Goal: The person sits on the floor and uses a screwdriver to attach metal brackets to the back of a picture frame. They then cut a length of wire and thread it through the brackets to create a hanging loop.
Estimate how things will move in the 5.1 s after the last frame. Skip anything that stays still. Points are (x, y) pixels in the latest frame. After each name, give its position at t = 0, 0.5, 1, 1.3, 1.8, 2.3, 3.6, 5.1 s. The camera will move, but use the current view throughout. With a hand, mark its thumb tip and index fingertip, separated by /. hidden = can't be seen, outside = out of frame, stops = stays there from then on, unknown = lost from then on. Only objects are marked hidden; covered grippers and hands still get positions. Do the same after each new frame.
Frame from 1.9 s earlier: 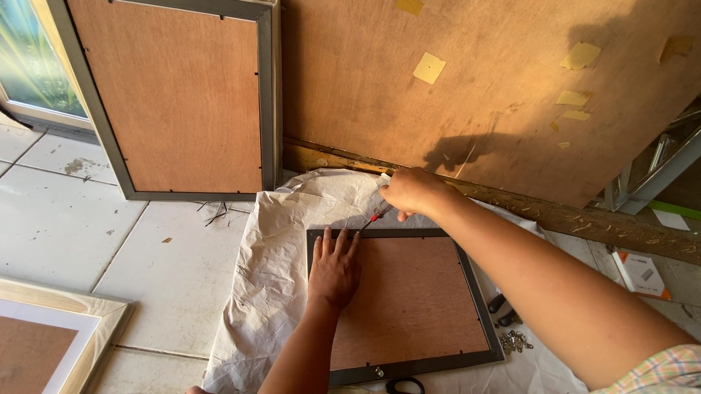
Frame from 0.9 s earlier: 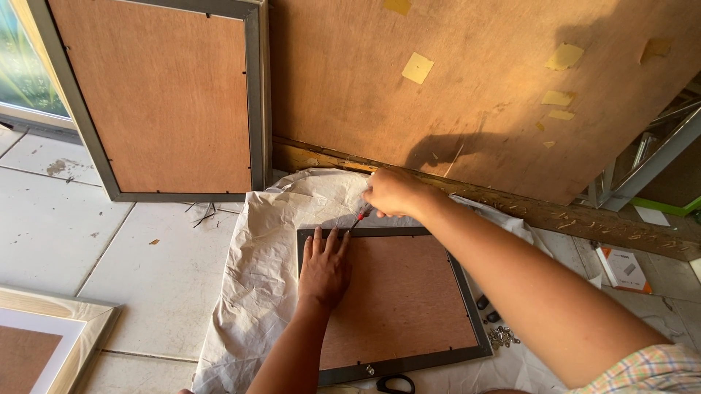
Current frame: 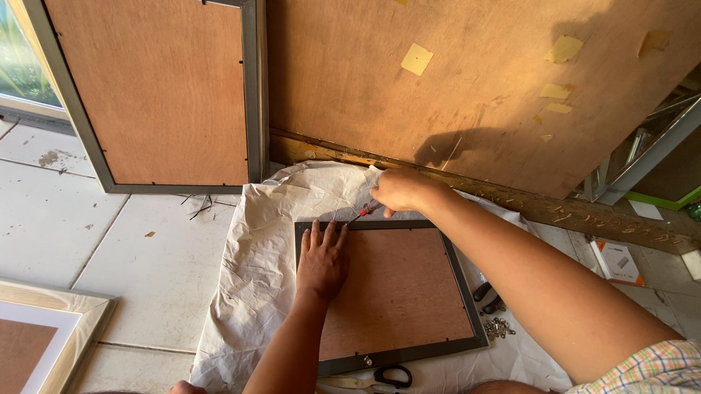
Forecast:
red-collared screwdriver: (365, 211) (368, 211) (369, 212) (369, 212) (364, 211) (363, 210) (362, 207) (352, 204)
right hand: (371, 197)/(387, 205) (379, 192)/(389, 201) (382, 195)/(393, 206) (382, 192)/(392, 203) (372, 191)/(387, 201) (389, 200)/(373, 207) (365, 201)/(376, 207) (353, 199)/(356, 193)

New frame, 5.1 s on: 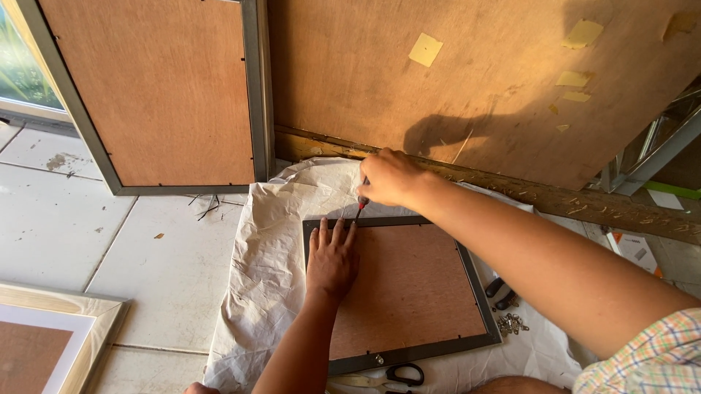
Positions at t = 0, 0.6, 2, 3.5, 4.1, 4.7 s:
right hand: (362, 199)/(365, 192) (389, 201)/(376, 206) (370, 198)/(381, 196) (379, 206)/(368, 207) (379, 189)/(350, 183) (374, 198)/(378, 198)

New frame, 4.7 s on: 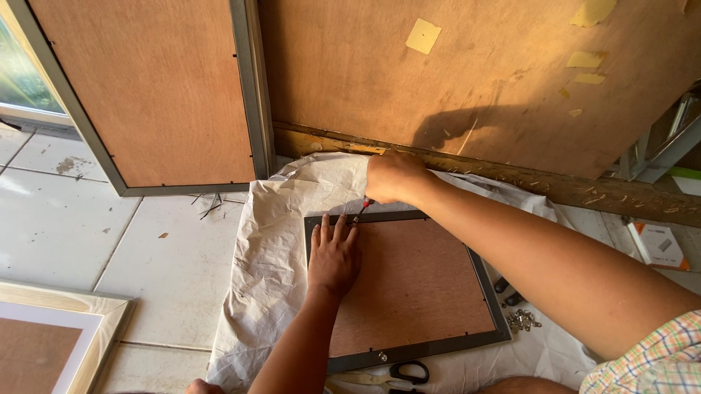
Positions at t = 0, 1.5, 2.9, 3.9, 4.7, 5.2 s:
red-collared screwdriver: (367, 201) (364, 206) (363, 200) hidden (429, 293) (443, 282)
small dark gray picture frame: (402, 287) (402, 287) (402, 287) (402, 287) (403, 284) (388, 267)
left hand: (356, 251)/(355, 230) (356, 252)/(355, 225) (355, 250)/(355, 224) (360, 263)/(357, 231) (335, 313)/(308, 276) (333, 278)/(305, 248)
right hand: (373, 192)/(378, 192) (381, 199)/(375, 204) (363, 193)/(370, 198) (366, 204)/(377, 207) (448, 330)/(452, 315) (459, 314)/(453, 318)

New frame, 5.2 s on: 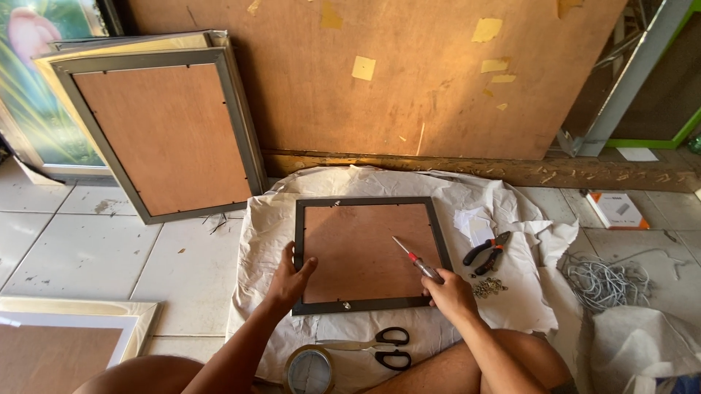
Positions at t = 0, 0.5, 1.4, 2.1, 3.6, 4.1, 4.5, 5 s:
red-collared screwdriver: (416, 259) (463, 268) stops
tangled bundle of gray wire: (606, 280) (606, 280) (606, 280) (614, 277) (624, 275) (605, 277) (556, 280) (559, 277)
left hand: (315, 258)/(294, 242) (343, 293)/(344, 257) (557, 278)/(561, 259) (589, 258)/(594, 254) (585, 276)/(601, 278) (517, 234)/(507, 239) (435, 253)/(437, 267) (438, 209)/(442, 215)
right hand: (424, 278)/(422, 284) (465, 283)/(483, 278) (525, 272)/(531, 266) (604, 278)/(621, 286) (628, 283)/(598, 267) (508, 252)/(507, 271) (431, 269)/(430, 276) (596, 290)/(588, 278)

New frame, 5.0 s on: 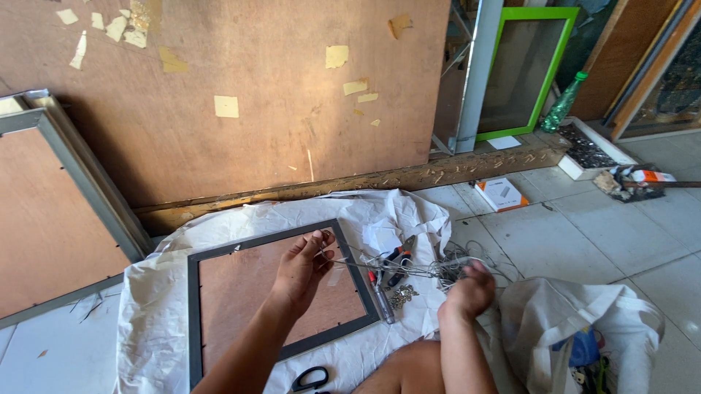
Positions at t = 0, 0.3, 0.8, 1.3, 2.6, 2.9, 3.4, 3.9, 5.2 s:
tangled bundle of gray wire: (455, 268) (439, 274) (404, 272) (417, 265) (399, 269) (400, 268) (404, 278) (398, 283) (412, 283)
left hand: (318, 233)/(324, 238) (251, 262)/(252, 268) (234, 305)/(234, 311) (259, 318)/(262, 324) (226, 260)/(244, 284) (196, 189)/(211, 202) (233, 313)/(239, 298) (252, 300)/(251, 328) (256, 318)/(257, 322)
right hand: (483, 273)/(476, 262) (413, 257)/(453, 241) (253, 290)/(255, 303) (291, 309)/(281, 296) (245, 305)/(251, 321) (246, 318)/(261, 329) (252, 339)/(255, 338) (252, 312)/(235, 289) (266, 308)/(269, 310)

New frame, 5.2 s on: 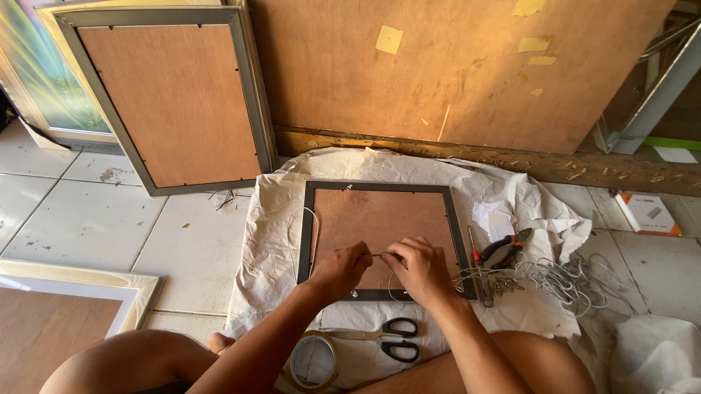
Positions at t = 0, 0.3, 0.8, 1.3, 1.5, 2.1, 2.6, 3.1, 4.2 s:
black-handled scissors: (379, 336) (379, 336) (383, 301) (354, 279) (361, 256) (357, 253) (357, 255) (357, 252) (369, 253)
left hand: (370, 259)/(367, 263) (354, 271)/(357, 276) (345, 235)/(343, 233) (341, 222)/(338, 224) (350, 225)/(349, 231) (351, 225)/(350, 229) (348, 217)/(347, 228) (348, 224)/(346, 228) (343, 219)/(347, 223)
right hand: (386, 254)/(387, 257) (385, 331)/(391, 318) (393, 314)/(386, 308) (340, 290)/(345, 296) (354, 264)/(349, 275) (353, 262)/(352, 281) (353, 264)/(349, 280) (351, 263)/(353, 282) (367, 280)/(372, 274)

